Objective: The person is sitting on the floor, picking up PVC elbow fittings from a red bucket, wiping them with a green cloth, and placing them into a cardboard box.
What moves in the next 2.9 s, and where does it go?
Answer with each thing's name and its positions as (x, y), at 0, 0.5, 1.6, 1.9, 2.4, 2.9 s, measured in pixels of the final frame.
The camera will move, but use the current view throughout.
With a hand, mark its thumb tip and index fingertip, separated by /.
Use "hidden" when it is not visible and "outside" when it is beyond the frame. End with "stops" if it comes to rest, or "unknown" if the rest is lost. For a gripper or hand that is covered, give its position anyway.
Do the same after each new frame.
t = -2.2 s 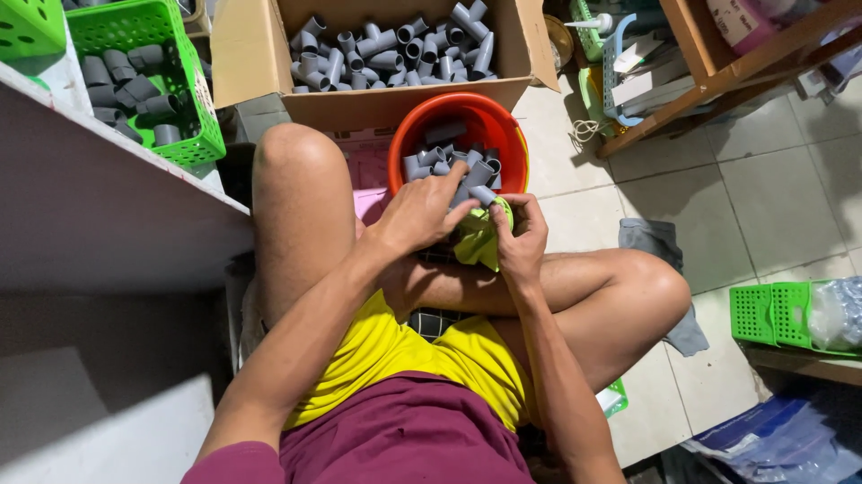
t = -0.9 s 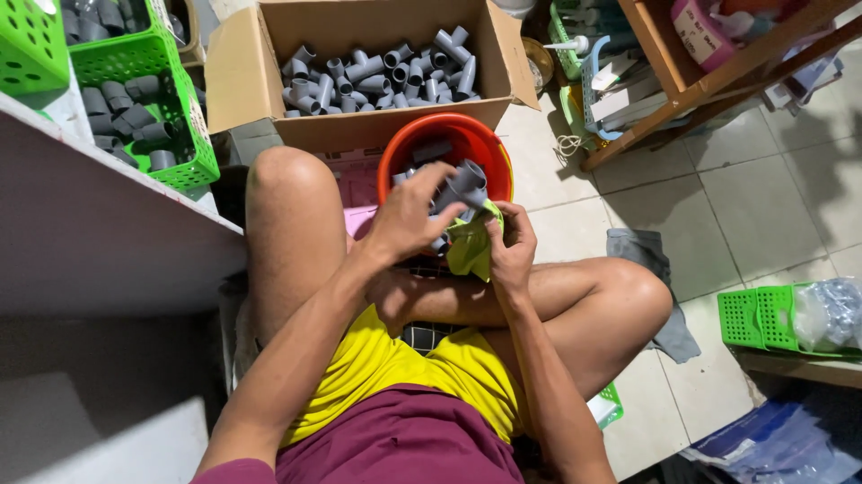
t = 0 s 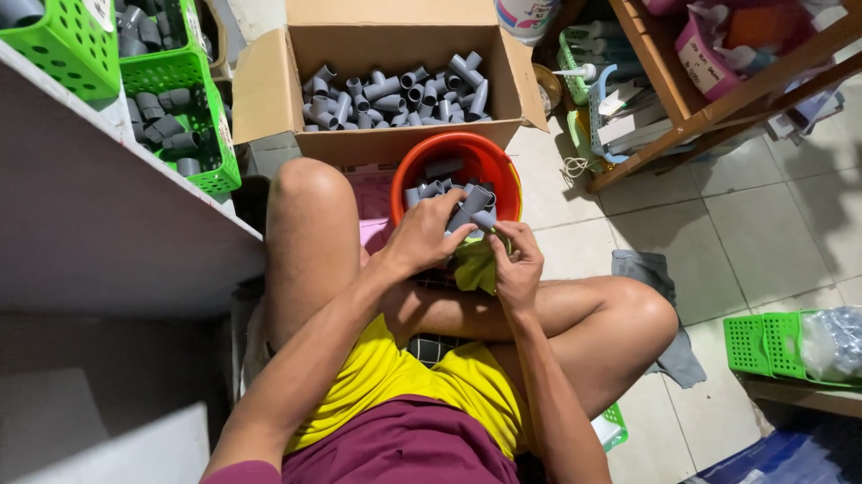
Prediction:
green cloth: (475, 265) (482, 259) (498, 267) (496, 272) (496, 279) (504, 281)
gray PVC tee fitting: (473, 208) (473, 207) (514, 219) (504, 226) (441, 262) (501, 226)
left hand: (470, 228)/(467, 199) (471, 228)/(463, 199) outside (343, 256)/(341, 251) (441, 295)/(433, 275) (509, 258)/(499, 202)
right hand: (487, 236)/(491, 221) (486, 240)/(491, 222) (527, 241)/(529, 228) (517, 249)/(519, 232) (457, 285)/(458, 266) (521, 253)/(521, 233)

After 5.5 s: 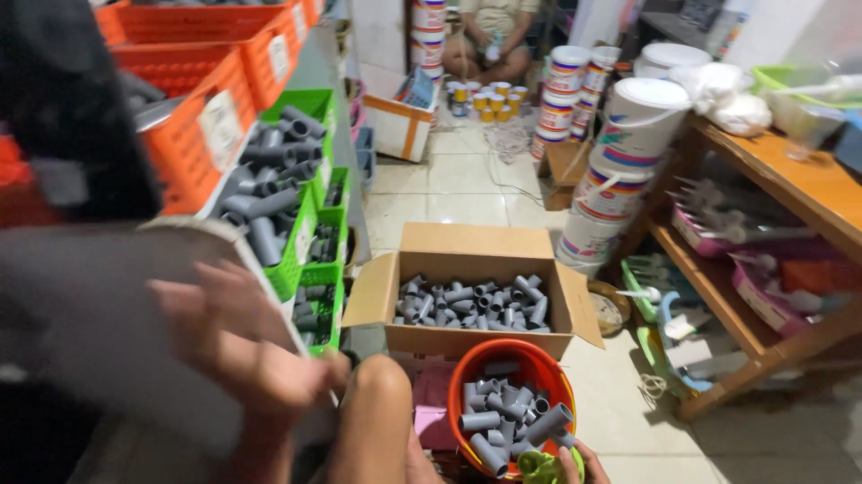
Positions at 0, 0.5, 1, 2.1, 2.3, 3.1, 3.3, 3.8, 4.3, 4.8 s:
green cloth: hidden (552, 430) (538, 438) (521, 434) (517, 418) (519, 402) (514, 400) (512, 392) (580, 377) (584, 375)
gray PVC tee fitting: hidden (545, 378) (516, 393) (505, 396) (501, 382) (503, 369) (495, 357) (487, 361) (492, 386) hidden
left hand: (341, 365)/(210, 274) (523, 383)/(533, 366) (510, 400)/(514, 381) (502, 405)/(494, 365) (498, 395)/(497, 362) (496, 375)/(498, 364) (494, 370)/(492, 343) (492, 377)/(478, 343) (487, 400)/(490, 362) (463, 334)/(460, 315)

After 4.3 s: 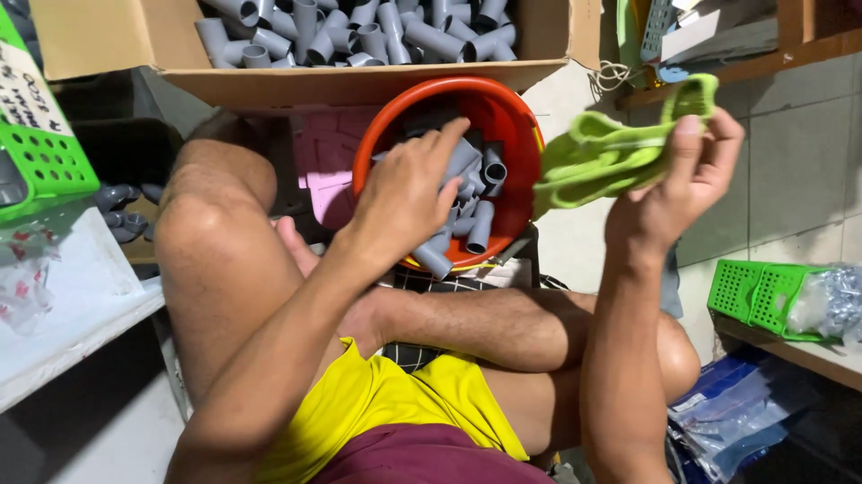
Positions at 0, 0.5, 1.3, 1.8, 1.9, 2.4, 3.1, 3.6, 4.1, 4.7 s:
green cloth: (620, 152) (625, 148) (599, 158) (554, 169) (550, 171) (550, 173) (593, 166) (549, 179) (552, 177) (535, 185)
gray PVC tee fitting: hidden hidden hidden (540, 124) (546, 128) (535, 145) (538, 129) (540, 146) (537, 156) (539, 148)
left hand: (451, 182)/(460, 119) (404, 51)/(396, 6) (368, 38)/(374, 41) (520, 145)/(539, 99) (522, 157)/(546, 111) (513, 170)/(550, 126) (510, 158)/(547, 115) (519, 172)/(553, 130) (511, 177)/(549, 137) (512, 165)/(557, 126)
right hand: (687, 123)/(694, 110) (700, 124)/(702, 109) (650, 137)/(662, 121) (565, 163)/(578, 142) (566, 161)/(581, 143) (564, 175)/(572, 157) (650, 143)/(653, 134) (558, 163)/(560, 149) (563, 166)/(576, 157) (549, 158)/(556, 147)

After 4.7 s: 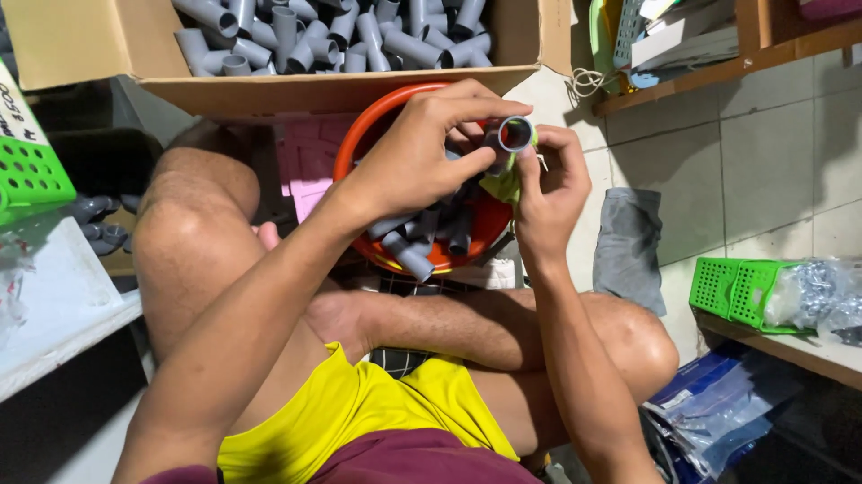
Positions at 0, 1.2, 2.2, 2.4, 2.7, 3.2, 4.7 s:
gray PVC tee fitting: (509, 137) (500, 140) (510, 140) (517, 142) (509, 146) (492, 131) (497, 143)
left hand: (484, 155)/(525, 116) (480, 160)/(501, 124) (486, 157)/(513, 129) (493, 157)/(518, 127) (500, 149)/(519, 128) (496, 143)/(520, 100) (511, 144)/(531, 110)
right hand: (521, 150)/(527, 139) (527, 150)/(530, 142) (537, 146)/(532, 132) (542, 148)/(536, 129) (514, 153)/(511, 136) (502, 160)/(505, 149) (513, 166)/(518, 158)

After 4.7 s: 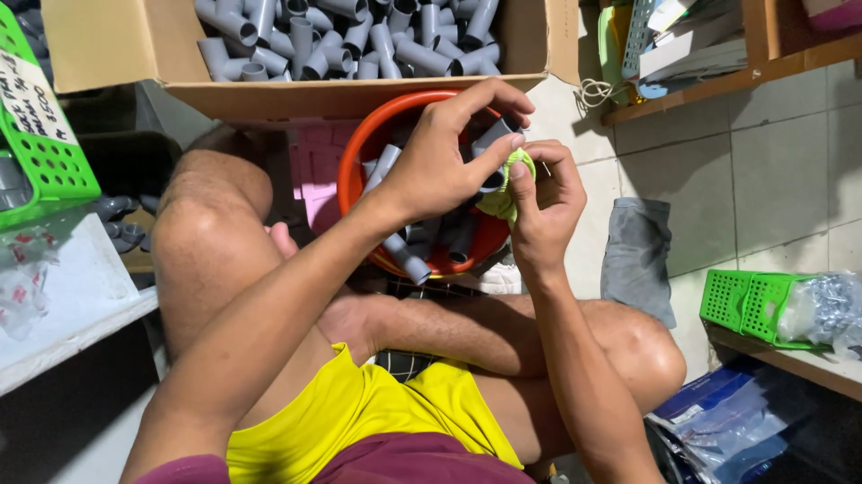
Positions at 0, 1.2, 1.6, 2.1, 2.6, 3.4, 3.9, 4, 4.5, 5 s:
gray PVC tee fitting: (496, 145) (490, 149) (492, 153) (492, 154) (492, 150) (490, 152) (488, 154) (489, 153) (483, 164) hidden
left hand: (509, 146)/(528, 112) (507, 147)/(527, 120) (512, 154)/(532, 127) (514, 156)/(532, 128) (510, 150)/(530, 122) (510, 151)/(531, 123) (512, 155)/(531, 127) (513, 156)/(531, 128) (513, 155)/(531, 130) (498, 141)/(507, 121)

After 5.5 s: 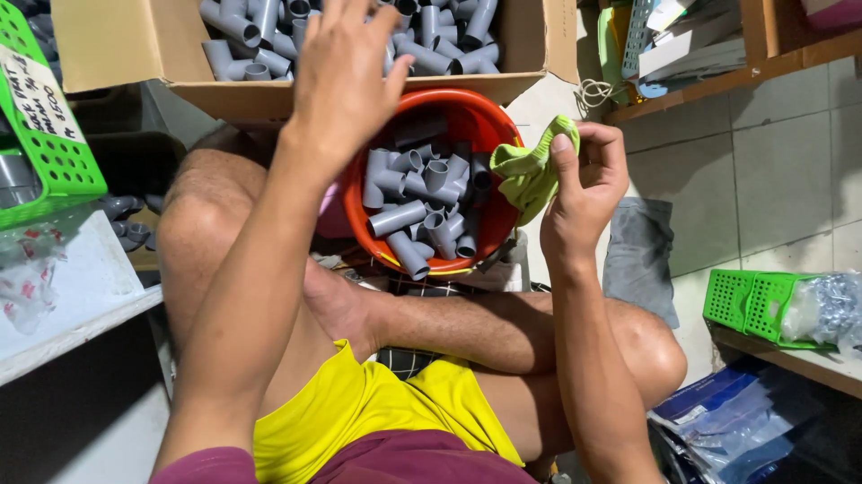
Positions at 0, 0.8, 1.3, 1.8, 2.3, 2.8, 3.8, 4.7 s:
green cloth: (533, 167) (526, 167) (521, 169) (504, 167) (511, 175) (530, 169) (517, 181) (539, 187)
gray PVC tee fitting: (230, 24) hidden hidden (458, 99) (504, 128) (518, 156) (545, 149) (574, 162)
left hand: (402, 60)/(392, 23) (255, 81)/(241, 58) (250, 75)/(247, 59) (435, 113)/(437, 100) (488, 160)/(518, 112) (486, 174)/(515, 134) (489, 169)/(522, 130) (502, 178)/(527, 131)
right hand: (556, 143)/(572, 135) (548, 145)/(562, 138) (541, 147)/(555, 140) (510, 156)/(528, 139) (516, 150)/(531, 138) (539, 142)/(551, 130) (511, 159)/(522, 149) (543, 158)/(553, 148)

